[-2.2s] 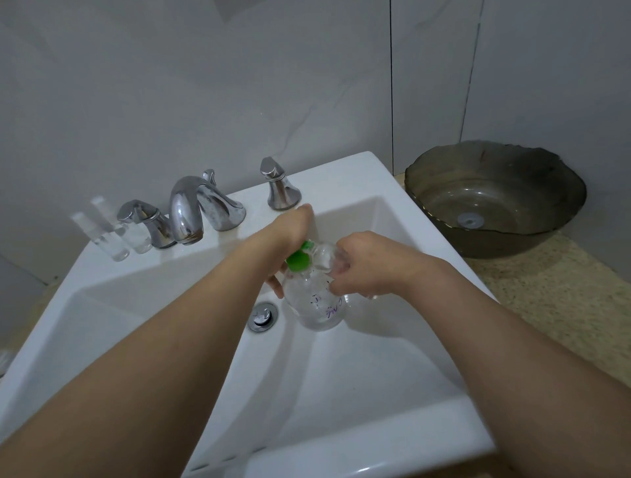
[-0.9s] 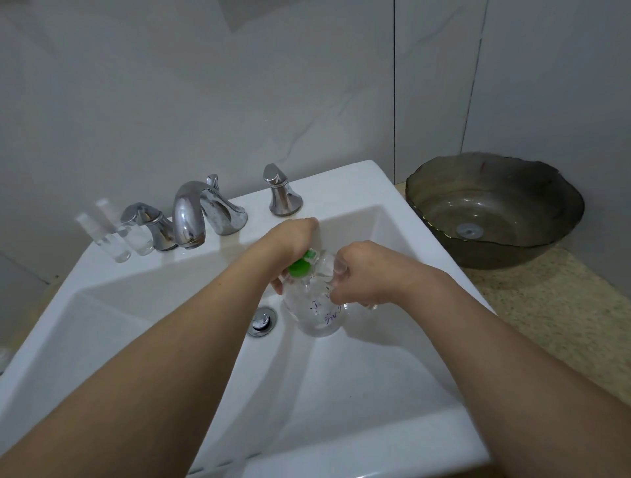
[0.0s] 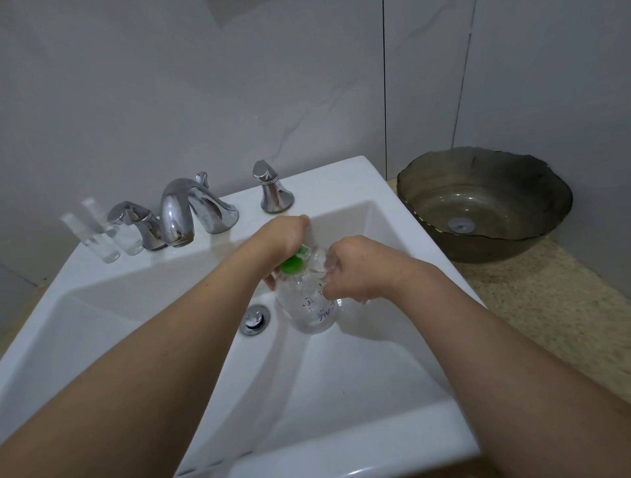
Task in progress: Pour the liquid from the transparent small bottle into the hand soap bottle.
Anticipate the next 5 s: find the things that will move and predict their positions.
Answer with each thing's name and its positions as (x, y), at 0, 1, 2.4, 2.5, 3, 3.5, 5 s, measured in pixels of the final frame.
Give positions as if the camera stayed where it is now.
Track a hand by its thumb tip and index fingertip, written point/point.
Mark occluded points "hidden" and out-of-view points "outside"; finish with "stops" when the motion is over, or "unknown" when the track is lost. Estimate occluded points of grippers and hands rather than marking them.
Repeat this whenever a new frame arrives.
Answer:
left hand: (301, 221)/(302, 246) (300, 222)/(304, 249) (298, 224)/(302, 247) (301, 222)/(303, 251) (298, 200)/(301, 245) stops

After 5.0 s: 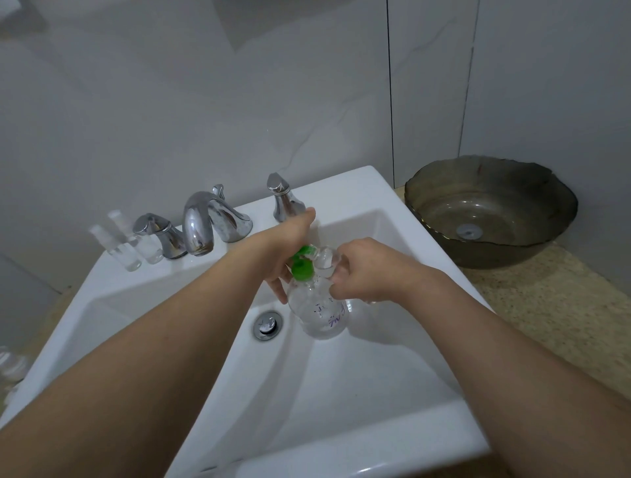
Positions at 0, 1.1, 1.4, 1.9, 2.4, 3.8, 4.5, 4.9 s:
left hand: (311, 214)/(312, 256) (311, 216)/(312, 258) (308, 234)/(315, 260) (312, 221)/(316, 260) (308, 234)/(312, 258) (305, 234)/(312, 259) (310, 225)/(313, 260) (308, 229)/(315, 259)

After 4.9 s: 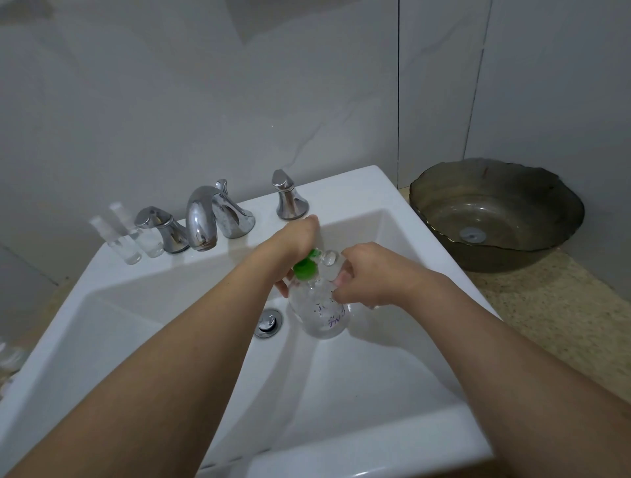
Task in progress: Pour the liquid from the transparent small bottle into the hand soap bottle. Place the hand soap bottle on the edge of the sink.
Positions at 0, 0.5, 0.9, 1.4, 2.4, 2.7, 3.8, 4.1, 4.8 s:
small transparent bottle: (334, 266) (334, 267) (335, 267) (335, 272) (336, 272) (337, 275) (338, 272) (351, 273) (256, 314)
left hand: (311, 227)/(317, 258) (312, 226)/(316, 258) (315, 217)/(314, 257) (313, 224)/(317, 257) (312, 227)/(316, 258) (309, 226)/(317, 254) (307, 208)/(318, 248) (300, 212)/(314, 247) (195, 277)/(219, 307)
right hand: (338, 292)/(344, 281) (339, 294)/(343, 283) (322, 296)/(335, 282) (319, 302)/(337, 286) (321, 301)/(338, 286) (322, 305)/(341, 290) (321, 301)/(330, 285) (333, 295)/(347, 284) (228, 338)/(250, 325)

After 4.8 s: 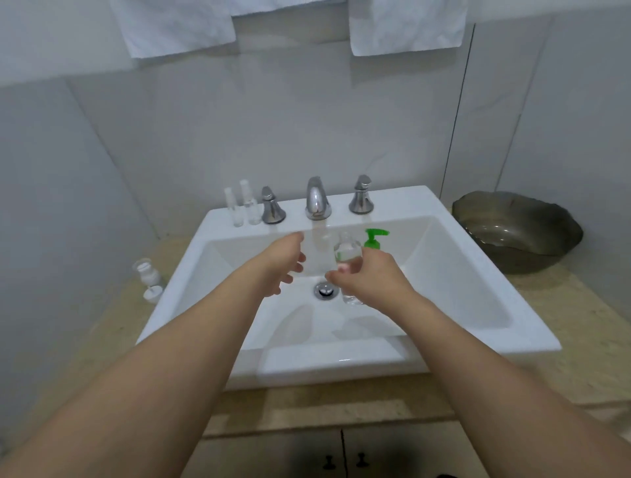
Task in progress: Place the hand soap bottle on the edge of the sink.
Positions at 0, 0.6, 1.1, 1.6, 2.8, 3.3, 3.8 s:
small transparent bottle: (348, 260) (189, 275) (188, 283) stops
white bottle cap: (153, 294) (153, 294) (144, 295) (132, 269) (165, 266) stops
left hand: (299, 236)/(306, 262) (144, 260)/(152, 268) (151, 295)/(138, 306) (139, 271)/(131, 279) (168, 260)/(161, 262) (176, 254)/(159, 265) (179, 251)/(167, 252)
right hand: (329, 272)/(341, 268) (167, 292)/(188, 289) (172, 295)/(186, 293) (181, 298)/(192, 293) (182, 294)/(196, 291) stops

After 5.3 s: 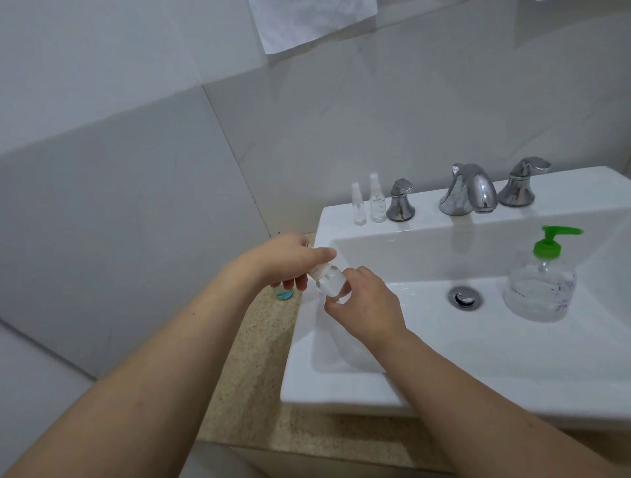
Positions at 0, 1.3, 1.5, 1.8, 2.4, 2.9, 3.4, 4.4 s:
small transparent bottle: (333, 282) (326, 272) (324, 267) (327, 261) (330, 269) (275, 272) (282, 301) hidden
white bottle cap: (317, 269) (299, 259) (294, 256) (298, 251) (298, 249) (255, 234) hidden hidden
left hand: (333, 251)/(313, 268) (317, 247)/(301, 256) (303, 242)/(296, 250) (311, 236)/(303, 246) (322, 247)/(308, 247) (270, 238)/(258, 240) (281, 272)/(267, 271) (387, 257)/(365, 232)
right hand: (327, 299)/(341, 292) (312, 290)/(335, 260) (324, 267)/(338, 252) (356, 249)/(345, 263) (359, 265)/(344, 283) (301, 264)/(310, 230) (289, 290)/(300, 250) (433, 284)/(441, 238)

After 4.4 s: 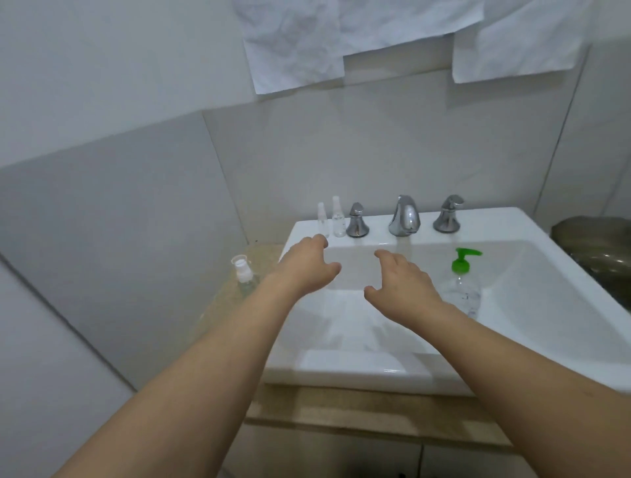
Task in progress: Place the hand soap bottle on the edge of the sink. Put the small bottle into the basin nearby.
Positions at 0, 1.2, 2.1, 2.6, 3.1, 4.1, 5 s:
clear hand soap bottle with green pump: (459, 293) (472, 291) (508, 202) (511, 202) stops
left hand: (336, 262)/(323, 241) (477, 294)/(458, 278) (516, 207)/(492, 186) (515, 221)/(510, 206) (534, 192)/(507, 179) (307, 187)/(300, 181) (325, 208)/(323, 207)
right hand: (367, 284)/(378, 250) (507, 286)/(491, 281) (547, 207)/(535, 191) (544, 213)/(541, 210) (577, 187)/(572, 171) (365, 180)/(358, 167) (339, 198)/(333, 199)

